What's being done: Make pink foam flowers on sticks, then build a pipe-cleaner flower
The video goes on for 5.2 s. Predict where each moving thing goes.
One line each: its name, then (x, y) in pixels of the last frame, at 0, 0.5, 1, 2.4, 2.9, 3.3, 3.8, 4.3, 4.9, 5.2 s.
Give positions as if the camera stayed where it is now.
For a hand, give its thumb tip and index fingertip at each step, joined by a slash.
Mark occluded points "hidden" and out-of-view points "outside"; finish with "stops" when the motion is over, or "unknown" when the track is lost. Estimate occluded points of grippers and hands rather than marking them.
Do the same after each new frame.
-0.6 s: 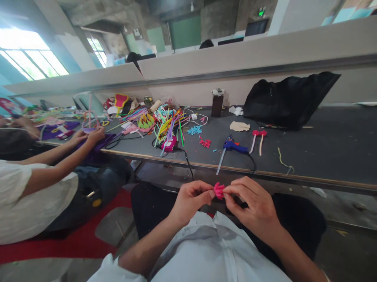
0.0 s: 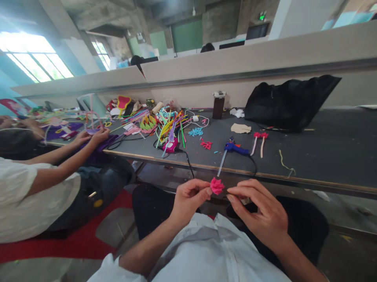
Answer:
pink foam flower on lilac stem: (217, 186) (217, 187) (219, 191) (206, 181) (207, 178) (205, 175) (205, 173) (209, 169) (210, 164) (209, 163)
left hand: (213, 191)/(212, 188) (213, 193)/(214, 189) (216, 196)/(217, 193) (204, 183)/(216, 187) (206, 181)/(215, 183) (207, 177)/(216, 180) (207, 175)/(214, 180) (213, 171)/(218, 173) (214, 168)/(218, 170) (213, 167)/(218, 168)
right hand: (232, 196)/(227, 193) (227, 196)/(223, 195) (227, 198)/(222, 200) (220, 219)/(219, 224) (220, 218)/(219, 223) (220, 219)/(219, 224) (217, 215)/(217, 220) (208, 196)/(207, 200) (214, 195)/(211, 200) (216, 195)/(211, 201)

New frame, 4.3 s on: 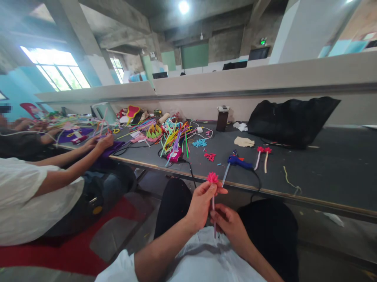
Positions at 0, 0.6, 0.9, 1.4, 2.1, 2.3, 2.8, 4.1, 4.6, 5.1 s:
pink foam flower on lilac stem: (213, 181) (214, 176) (212, 175) (219, 177) (226, 184) (226, 184) (223, 182) (198, 137) stops
left hand: (217, 183)/(221, 186) (218, 181)/(222, 183) (217, 179)/(222, 181) (223, 183)/(227, 187) (227, 186)/(234, 197) (227, 187)/(234, 197) (223, 184)/(230, 194) (200, 138)/(203, 141) stops
right hand: (211, 210)/(209, 214) (217, 209)/(214, 214) (219, 209)/(214, 215) (236, 189)/(233, 184) (233, 186)/(229, 189) (233, 187)/(230, 191) (233, 184)/(228, 187) (213, 156)/(211, 149) (204, 157)/(203, 155) (217, 156)/(214, 152)

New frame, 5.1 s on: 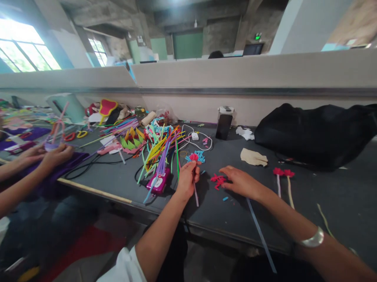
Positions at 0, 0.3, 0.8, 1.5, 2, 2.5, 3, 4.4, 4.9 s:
pink foam flower on lilac stem: (194, 159) (195, 159) (195, 159) (195, 160) (203, 160) (214, 160) (215, 162) stops
pile of pink foam petals: (219, 181) (218, 181) (214, 178) (221, 162) (219, 162) (221, 160) stops
left hand: (198, 161)/(201, 164) (198, 161)/(201, 164) (198, 162)/(202, 165) (198, 163)/(203, 165) (205, 164)/(209, 166) (218, 166)/(219, 169) (218, 167)/(219, 172) (217, 167)/(217, 171) (219, 169)/(216, 176)
right hand: (222, 184)/(218, 175) (218, 188)/(212, 172) (215, 173)/(213, 176) (218, 183)/(214, 184) (224, 161)/(219, 160) (223, 163)/(219, 162) (222, 164)/(220, 166) stops

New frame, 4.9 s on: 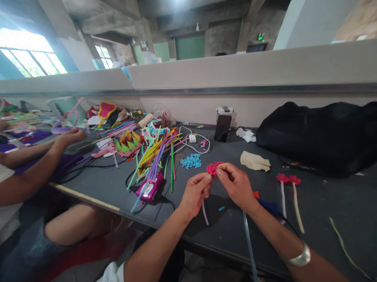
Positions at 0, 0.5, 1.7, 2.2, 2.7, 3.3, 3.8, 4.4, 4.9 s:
left hand: (212, 176)/(210, 184) (212, 175)/(212, 180) (211, 175)/(212, 178) (214, 176)/(214, 178) (213, 175)/(214, 175) (214, 176)/(215, 176) (212, 174)/(213, 174) (209, 174)/(211, 177) (211, 174)/(212, 180)
right hand: (218, 171)/(216, 174) (222, 168)/(217, 169) (216, 174)/(214, 174) (217, 173)/(216, 177) (217, 172)/(216, 175) (215, 171)/(214, 174) (217, 168)/(212, 171) (225, 139)/(230, 138) (219, 135)/(226, 134)

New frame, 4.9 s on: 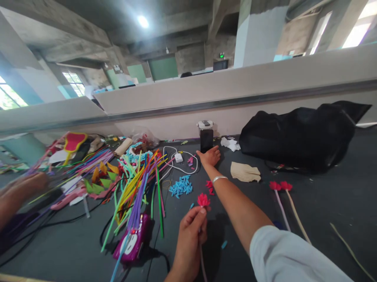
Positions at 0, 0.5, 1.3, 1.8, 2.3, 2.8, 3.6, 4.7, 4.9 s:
pink foam flower on lilac stem: (203, 202) (202, 203) (204, 204) (203, 202) (206, 206) (210, 202) (215, 218) (281, 181) (284, 183)
left hand: (206, 208)/(208, 212) (206, 209)/(208, 214) (208, 211)/(210, 214) (206, 210)/(210, 212) (209, 216)/(215, 212) (217, 216)/(218, 210) (228, 229)/(217, 203) (216, 220)/(219, 204) (217, 219)/(220, 205)

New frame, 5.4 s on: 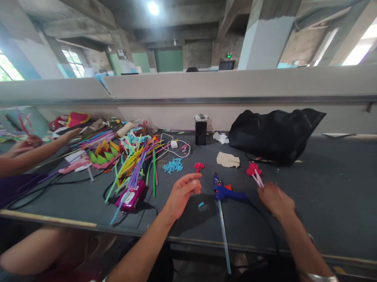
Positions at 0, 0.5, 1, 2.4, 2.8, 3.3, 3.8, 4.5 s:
pink foam flower on lilac stem: (254, 168) (214, 155) (192, 161) (201, 158) (209, 162) (211, 168) (208, 199) (185, 204)
pink foam flower on pale pink stem: (251, 172) (208, 162) (182, 166) (199, 166) (198, 165) (199, 165) (183, 176) (177, 191)
pink foam flower on cream stem: (258, 172) (213, 161) (190, 168) (186, 162) (190, 162) (191, 161) (192, 163) (178, 180)
left hand: (198, 181)/(202, 176) (216, 191)/(219, 182) (198, 179)/(206, 182) (200, 182)/(198, 184) (197, 181)/(196, 183) (195, 180)/(197, 184) (191, 186)/(196, 194) (202, 192)/(201, 201)
right hand: (261, 186)/(263, 191) (222, 185)/(217, 188) (198, 197)/(191, 188) (197, 195)/(196, 207) (198, 200)/(196, 208) (197, 200)/(194, 202) (196, 199)/(198, 207) (198, 203)/(199, 208)

